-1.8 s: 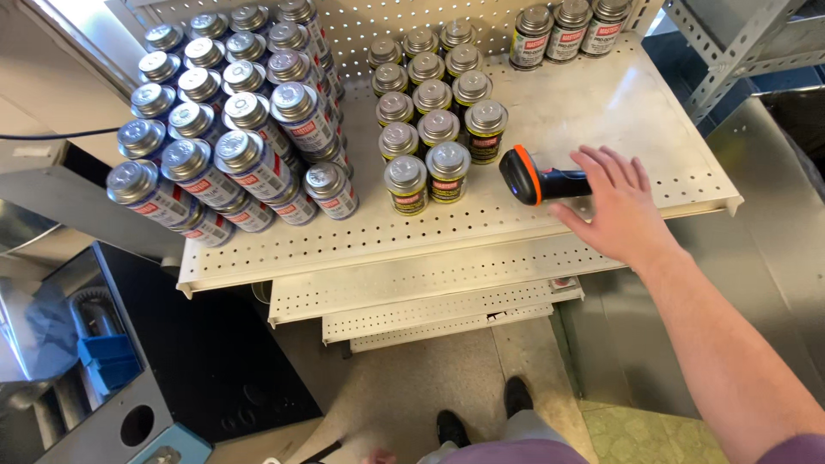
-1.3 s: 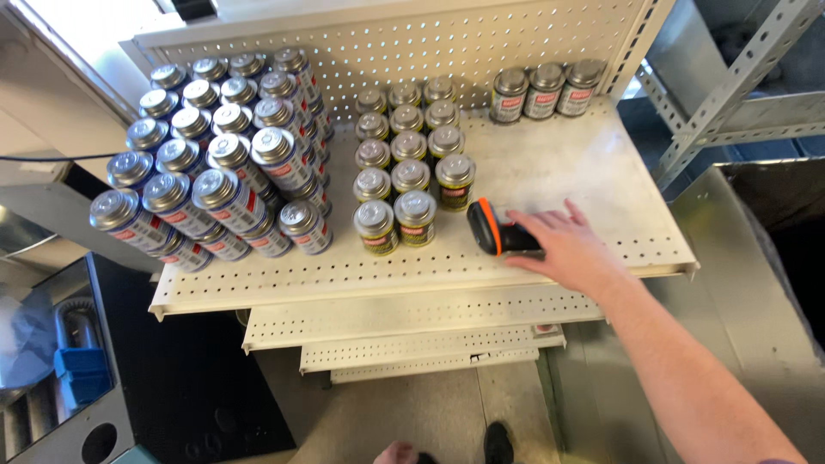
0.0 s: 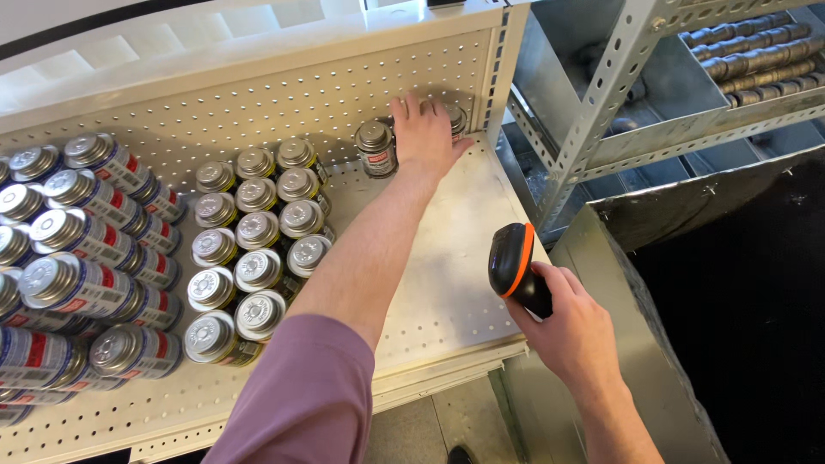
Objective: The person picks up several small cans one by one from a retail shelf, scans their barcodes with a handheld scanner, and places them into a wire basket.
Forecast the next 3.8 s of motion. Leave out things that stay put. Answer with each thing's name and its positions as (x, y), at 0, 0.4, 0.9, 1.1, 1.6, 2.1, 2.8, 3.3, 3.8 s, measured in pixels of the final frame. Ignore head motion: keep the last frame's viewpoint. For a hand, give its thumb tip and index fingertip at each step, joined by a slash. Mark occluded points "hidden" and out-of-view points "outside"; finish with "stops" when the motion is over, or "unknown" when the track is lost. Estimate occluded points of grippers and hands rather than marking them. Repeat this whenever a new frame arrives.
black and orange barcode scanner: (520, 268) (518, 273) (504, 322) (463, 374) outside (411, 463) (418, 431) (403, 436) (414, 447)
small silver can with gray and red label: (451, 122) (464, 136) (377, 294) (330, 371) (288, 437) (325, 403) (362, 322) stops
left hand: (475, 141)/(431, 116) (477, 157)/(456, 111) (363, 290)/(362, 268) (291, 354)/(339, 333) (261, 431)/(308, 412) (296, 396)/(337, 385) (331, 304)/(361, 310) (333, 299)/(355, 301) (333, 299)/(356, 301)
right hand: (511, 304)/(530, 271) (509, 304)/(529, 274) (490, 363)/(499, 366) (454, 415)/(464, 429) outside outside outside outside outside

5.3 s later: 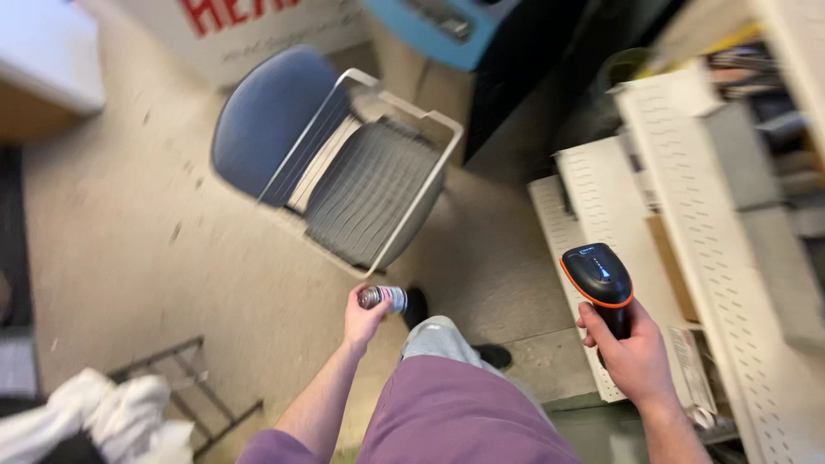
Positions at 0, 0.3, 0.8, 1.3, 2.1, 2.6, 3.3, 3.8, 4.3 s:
black and orange barcode scanner: (601, 286) (504, 262) (426, 240) (414, 229) (566, 226) outside outside outside outside
small silver can with gray and red label: (384, 299) (351, 278) (372, 253) (372, 252) (365, 243) hidden hidden hidden hidden
left hand: (390, 302)/(369, 285) (361, 284)/(344, 274) (377, 267)/(373, 243) (372, 262)/(372, 243) (435, 312)/(440, 279) (624, 320)/(645, 296) outside outside outside
right hand: (583, 308)/(588, 314) (495, 286)/(502, 281) (419, 255)/(426, 252) (408, 247)/(414, 246) (543, 242)/(555, 233) outside outside outside outside

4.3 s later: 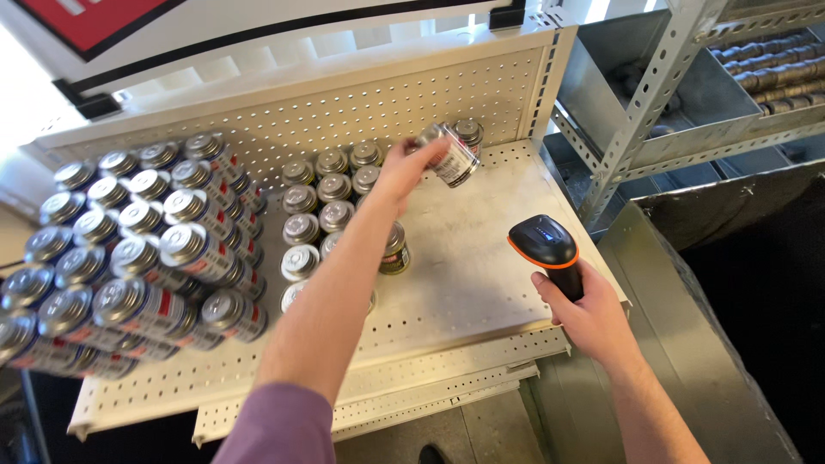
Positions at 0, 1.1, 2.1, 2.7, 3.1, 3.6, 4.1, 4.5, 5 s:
black and orange barcode scanner: (549, 251) (497, 377) (441, 447) (435, 446) (439, 437) (440, 433) outside outside outside
small silver can with gray and red label: (447, 155) (389, 367) (388, 337) (386, 340) (386, 341) (368, 356) outside outside outside
left hand: (450, 142)/(424, 142) (341, 352)/(386, 344) (355, 317)/(376, 323) (357, 320)/(376, 329) (357, 323)/(375, 331) (341, 341)/(372, 343) outside outside outside
right hand: (537, 281)/(549, 293) (487, 411)/(494, 402) outside outside outside outside outside outside outside

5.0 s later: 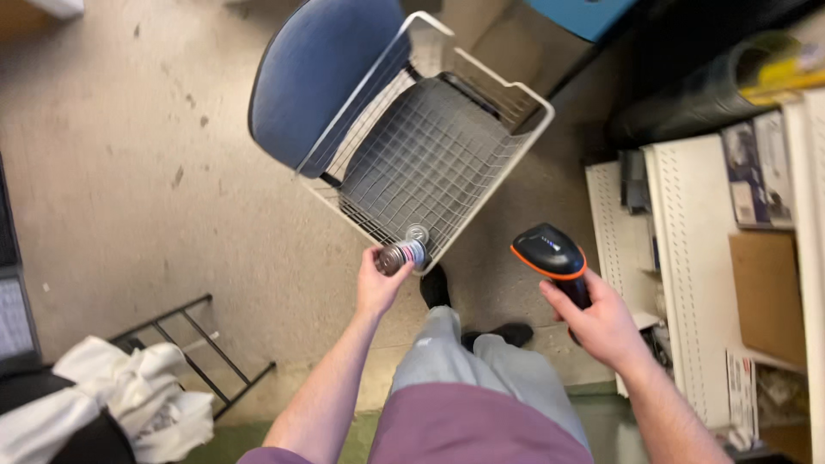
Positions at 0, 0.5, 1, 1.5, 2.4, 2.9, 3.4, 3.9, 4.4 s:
black and orange barcode scanner: (554, 262) (482, 223) (460, 209) (469, 208) (758, 276) outside outside outside outside
small silver can with gray and red label: (401, 256) (387, 217) (397, 215) (401, 220) (409, 225) hidden hidden hidden hidden
left hand: (414, 264)/(383, 248) (394, 233)/(384, 205) (398, 220)/(397, 209) (398, 223)/(402, 211) (497, 292)/(508, 248) (792, 375)/outside outside outside outside
right hand: (544, 288)/(551, 297) (475, 246)/(482, 249) (455, 229)/(461, 233) (462, 227)/(469, 231) (723, 295)/(723, 285) outside outside outside outside

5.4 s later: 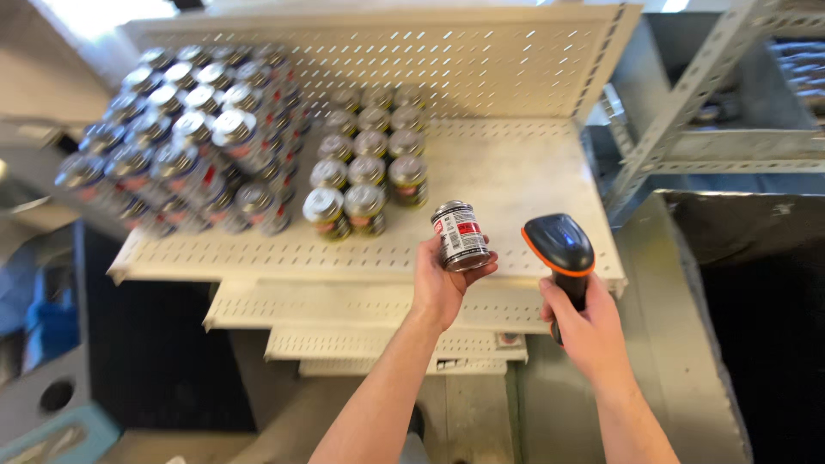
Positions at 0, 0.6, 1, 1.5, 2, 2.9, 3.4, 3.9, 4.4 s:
black and orange barcode scanner: (562, 256) (440, 306) (358, 354) (318, 366) (311, 364) (314, 357) (317, 357) (314, 369) outside
small silver can with gray and red label: (460, 236) (358, 296) (289, 311) (280, 307) (277, 306) (283, 301) (282, 297) (273, 366) outside
left hand: (439, 232)/(469, 231) (330, 293)/(365, 284) (265, 301)/(301, 304) (261, 287)/(294, 300) (259, 287)/(289, 300) (261, 289)/(291, 298) (261, 285)/(290, 292) (258, 360)/(282, 354) outside
right hand: (543, 281)/(548, 296) (430, 337)/(436, 342) (348, 384)/(360, 400) (310, 398)/(329, 404) (302, 396)/(322, 401) (306, 390)/(329, 389) (306, 396)/(332, 389) (313, 400)/(336, 395) outside

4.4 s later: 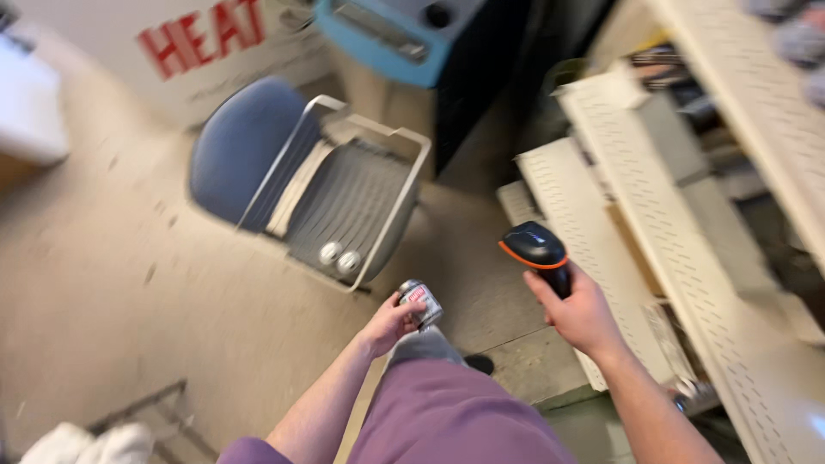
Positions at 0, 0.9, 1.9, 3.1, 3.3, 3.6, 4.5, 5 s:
black and orange barcode scanner: (539, 255) (383, 220) (354, 216) (735, 272) outside outside outside outside
small silver can with gray and red label: (419, 303) (299, 242) (322, 254) hidden hidden hidden hidden hidden
left hand: (429, 306)/(420, 294) (305, 258)/(287, 234) (318, 253)/(320, 243) (501, 283)/(515, 243) (591, 284)/(606, 241) (746, 263)/(785, 224) outside outside
right hand: (529, 279)/(541, 289) (377, 236)/(383, 244) (347, 227)/(352, 236) (699, 282)/(695, 291) (806, 344)/(797, 349) outside outside outside

